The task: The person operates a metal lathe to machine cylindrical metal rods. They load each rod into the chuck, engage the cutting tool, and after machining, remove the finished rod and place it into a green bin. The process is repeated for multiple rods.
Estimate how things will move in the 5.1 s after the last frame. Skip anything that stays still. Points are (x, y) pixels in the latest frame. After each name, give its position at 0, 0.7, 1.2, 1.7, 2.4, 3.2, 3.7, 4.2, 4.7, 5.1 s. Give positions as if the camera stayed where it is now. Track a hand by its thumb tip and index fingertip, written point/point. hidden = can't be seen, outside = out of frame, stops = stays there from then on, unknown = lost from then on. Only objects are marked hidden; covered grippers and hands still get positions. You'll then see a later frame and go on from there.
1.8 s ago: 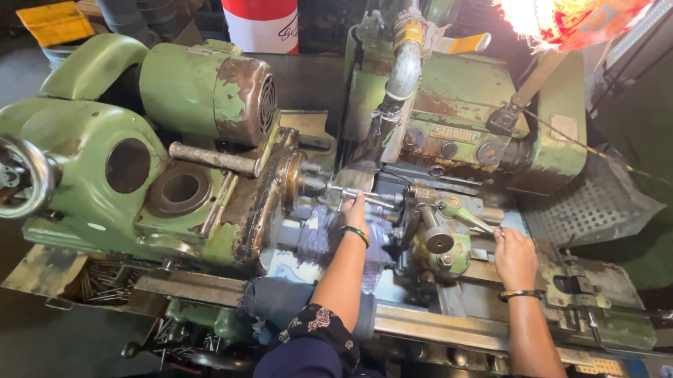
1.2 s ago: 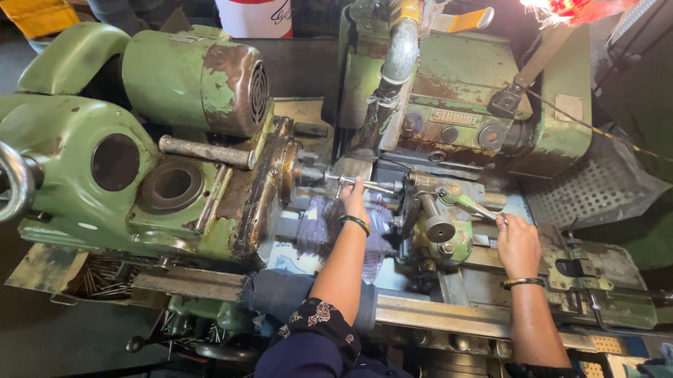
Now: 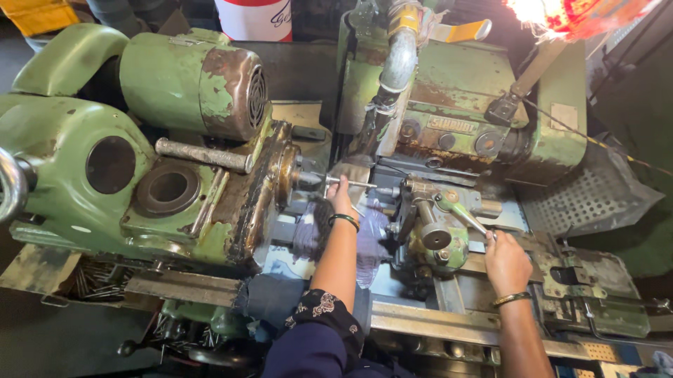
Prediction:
tailstock lever with black knob: (467, 217) (467, 215) (463, 218) (473, 218) (475, 228) stops
steel rod: (354, 190) (356, 197) (343, 209) (348, 209) (359, 200) (168, 358) outside outside outside outside
ring-shaped lathe dog: hidden hidden hidden hidden (324, 181) (177, 338) outside outside outside outside
ring-shaped lathe dog: (327, 180) (324, 184) (321, 184) (320, 185) (315, 188) (305, 195) hidden hidden hidden hidden
left hand: (342, 168)/(344, 174) (337, 172)/(338, 181) (335, 179)/(339, 179) (332, 177)/(339, 178) (343, 177)/(340, 166) (203, 326)/(189, 323) outside outside outside outside
right hand: (488, 235)/(494, 237) (493, 229)/(497, 232) (485, 237)/(491, 244) (505, 230)/(507, 219) (492, 353)/(490, 356) (395, 353)/(394, 354) outside outside outside outside

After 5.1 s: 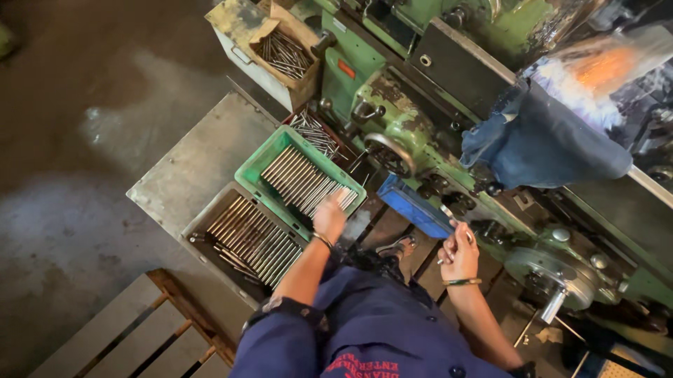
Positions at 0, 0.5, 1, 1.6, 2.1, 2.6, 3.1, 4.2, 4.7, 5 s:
steel rod: hidden hidden (244, 232) (251, 233) (374, 206) (426, 221) (434, 228) (430, 210) (339, 198) (257, 228)
ring-shaped lathe dog: (448, 213) (453, 216) (428, 211) (429, 228) (434, 214) (435, 220) (441, 229) hidden (342, 193) (260, 225)
left hand: (335, 204)/(338, 189) (314, 195)/(310, 181) (257, 236)/(246, 219) (262, 230)/(251, 218) (375, 179)/(379, 199) (418, 192)/(437, 213) (432, 209)/(437, 222) (456, 285)/(453, 271) (349, 196)/(338, 183) (265, 217)/(262, 210)
right hand: (465, 225)/(454, 224) (473, 229)/(462, 229) (450, 219)/(440, 220) (443, 239)/(432, 238) (445, 227)/(439, 224) (441, 235)/(440, 228) (454, 246)/(437, 245) (417, 265)/(422, 290) (454, 245)/(434, 252) (463, 251)/(445, 254)

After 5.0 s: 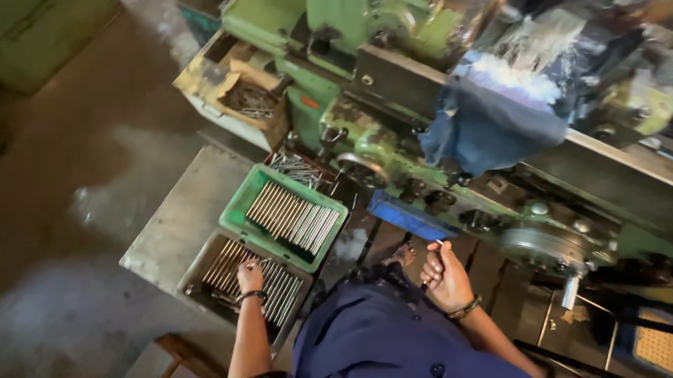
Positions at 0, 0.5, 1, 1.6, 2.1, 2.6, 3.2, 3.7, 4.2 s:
steel rod: (250, 267) (237, 287) (262, 299) stops
ring-shaped lathe dog: (252, 264) (253, 270) (254, 277) stops
left hand: (257, 255)/(253, 249) (245, 275)/(229, 267) (321, 251)/(318, 236) (306, 235)/(306, 223) (388, 155)/(388, 146) (586, 26)/(581, 18) (544, 26)/(540, 35) (538, 28)/(531, 34) (538, 2)/(538, 11)
right hand: (448, 244)/(432, 250) (435, 248)/(421, 255) (427, 254)/(412, 256) (482, 224)/(481, 222) (504, 187)/(508, 180) (659, 138)/(652, 127) outside outside outside

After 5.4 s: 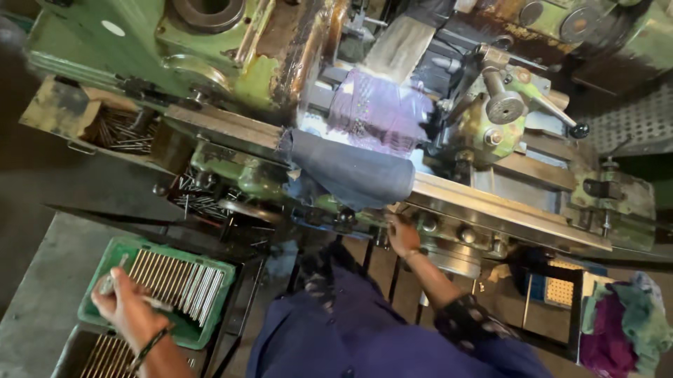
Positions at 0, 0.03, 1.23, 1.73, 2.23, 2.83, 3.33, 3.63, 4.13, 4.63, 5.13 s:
steel rod: (142, 298) (144, 303) (236, 263) (207, 299) (191, 324) (190, 306) (219, 300) (190, 276) hidden hidden hidden
ring-shaped lathe dog: (108, 285) (109, 288) (235, 258) (211, 289) (198, 312) (187, 304) (245, 258) (278, 268) (303, 276) (303, 284) (299, 284)
left hand: (115, 270)/(114, 276) (114, 274)/(114, 280) (252, 252)/(238, 255) (224, 283)/(211, 286) (208, 307)/(198, 310) (197, 289)/(204, 290) (241, 291)/(229, 275) (197, 271)/(188, 250) (161, 282)/(141, 287) (135, 283)/(155, 287) (138, 284)/(164, 292)
right hand: (387, 224)/(385, 210) (389, 221)/(387, 206) (291, 241)/(292, 244) (249, 262)/(242, 275) (232, 284)/(232, 301) (217, 286)/(220, 292) (268, 257)/(268, 261) (305, 272)/(301, 273) (330, 281)/(325, 282) (330, 287)/(326, 289) (325, 287)/(322, 287)

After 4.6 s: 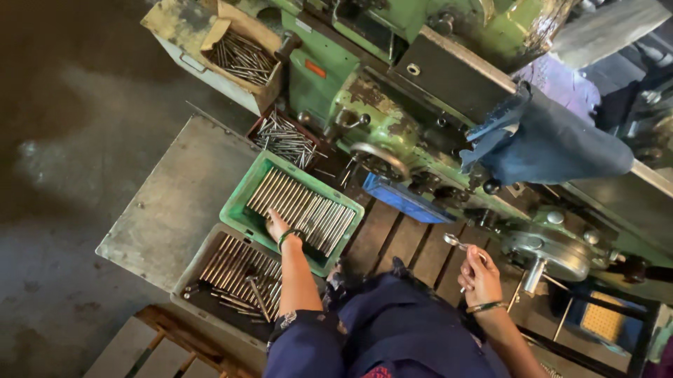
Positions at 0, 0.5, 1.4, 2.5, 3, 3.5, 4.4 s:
left hand: (264, 203)/(269, 212) (266, 204)/(273, 219) (242, 195)/(250, 212) (339, 271)/(325, 266) (370, 223)/(336, 203) (363, 232)/(337, 206) (375, 229)/(348, 211)
right hand: (474, 249)/(467, 250) (468, 248)/(461, 248) (479, 258)/(471, 257) (535, 166)/(539, 167) (547, 204)/(554, 192) (527, 234)/(528, 227) (520, 229)/(518, 221)

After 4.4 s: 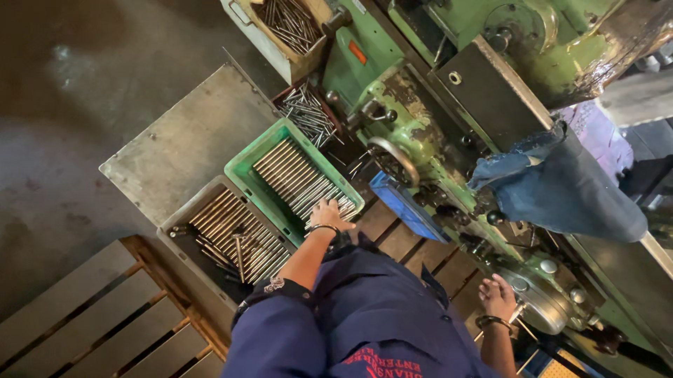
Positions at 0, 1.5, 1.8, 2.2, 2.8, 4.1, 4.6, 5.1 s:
steel rod: hidden (283, 168) (295, 186) (278, 162) (269, 162) stops
left hand: (354, 227)/(334, 202) (285, 173)/(279, 167) (296, 202)/(288, 198) (294, 177)/(286, 166) (279, 163)/(263, 163) (266, 157)/(245, 167) (258, 175)/(249, 190) (239, 187)/(243, 171)
right hand: (494, 269)/(495, 261) (492, 299)/(493, 293) (484, 293)/(483, 286) (482, 297)/(480, 291) (480, 306)/(478, 299) (469, 305)/(467, 299) (467, 307)/(465, 301) (460, 307)/(457, 302)

